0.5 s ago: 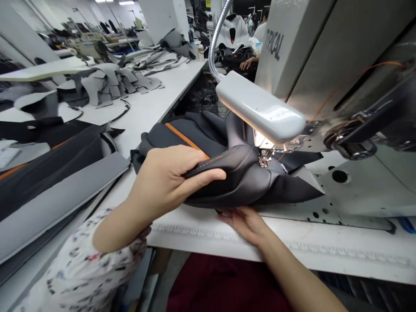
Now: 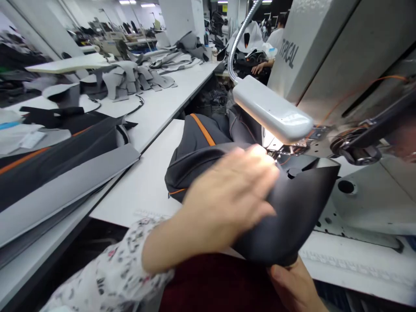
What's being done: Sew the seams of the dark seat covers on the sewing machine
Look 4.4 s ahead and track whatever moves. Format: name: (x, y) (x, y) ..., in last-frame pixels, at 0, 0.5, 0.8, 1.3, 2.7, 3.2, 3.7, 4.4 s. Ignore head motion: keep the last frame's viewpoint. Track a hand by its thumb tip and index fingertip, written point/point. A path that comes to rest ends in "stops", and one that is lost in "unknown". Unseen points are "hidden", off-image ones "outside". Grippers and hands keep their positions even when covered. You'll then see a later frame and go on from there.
dark seat cover with orange stripe: (240, 152) (245, 163) (243, 161) (241, 163) hidden (212, 148) (215, 171) (218, 163)
left hand: (261, 198)/(263, 171) (278, 232)/(266, 192) (278, 236)/(262, 192) (258, 219)/(270, 196) unknown
right hand: (274, 276)/(261, 245) (287, 258)/(276, 235) (295, 241)/(284, 221) (308, 205)/(301, 192) unknown

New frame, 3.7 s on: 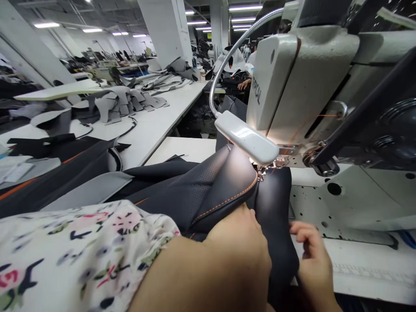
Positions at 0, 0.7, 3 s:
dark seat cover with orange stripe: (208, 186) (210, 179) (201, 198)
left hand: (260, 276)/(264, 243) (278, 286)/(259, 208) (268, 226)/(267, 198)
right hand: (283, 237)/(290, 228) (296, 213)/(277, 202) unknown

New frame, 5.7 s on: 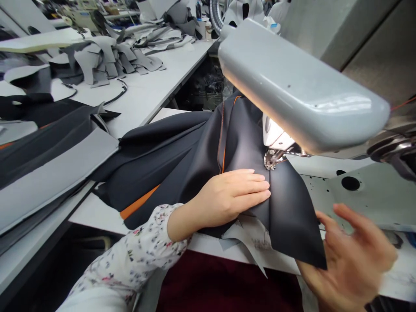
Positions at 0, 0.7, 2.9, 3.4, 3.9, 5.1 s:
dark seat cover with orange stripe: (202, 156) (195, 147) (298, 173) (298, 173) (298, 173) hidden
left hand: (255, 196)/(268, 195) (245, 171)/(263, 178) unknown

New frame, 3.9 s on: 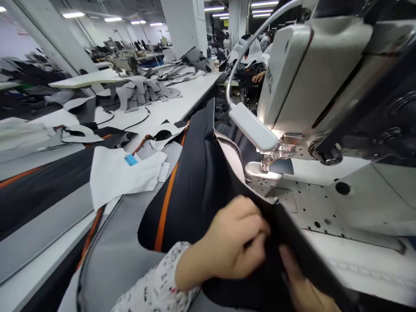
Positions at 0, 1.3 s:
left hand: (272, 236)/(277, 236) (267, 190)/(270, 179)
right hand: (280, 245)/(280, 213) (285, 200)/(281, 216)

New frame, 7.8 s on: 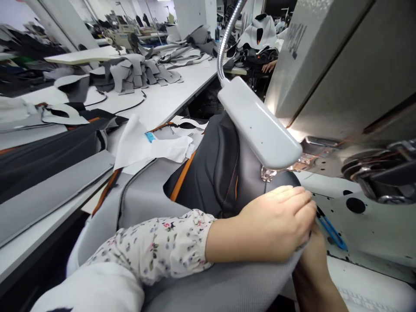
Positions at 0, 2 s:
dark seat cover with orange stripe and grey backing: (192, 186) (208, 182)
left hand: (311, 229)/(313, 206) (301, 266)/(286, 232)
right hand: (290, 210)/(275, 198) (276, 209)/(277, 204)

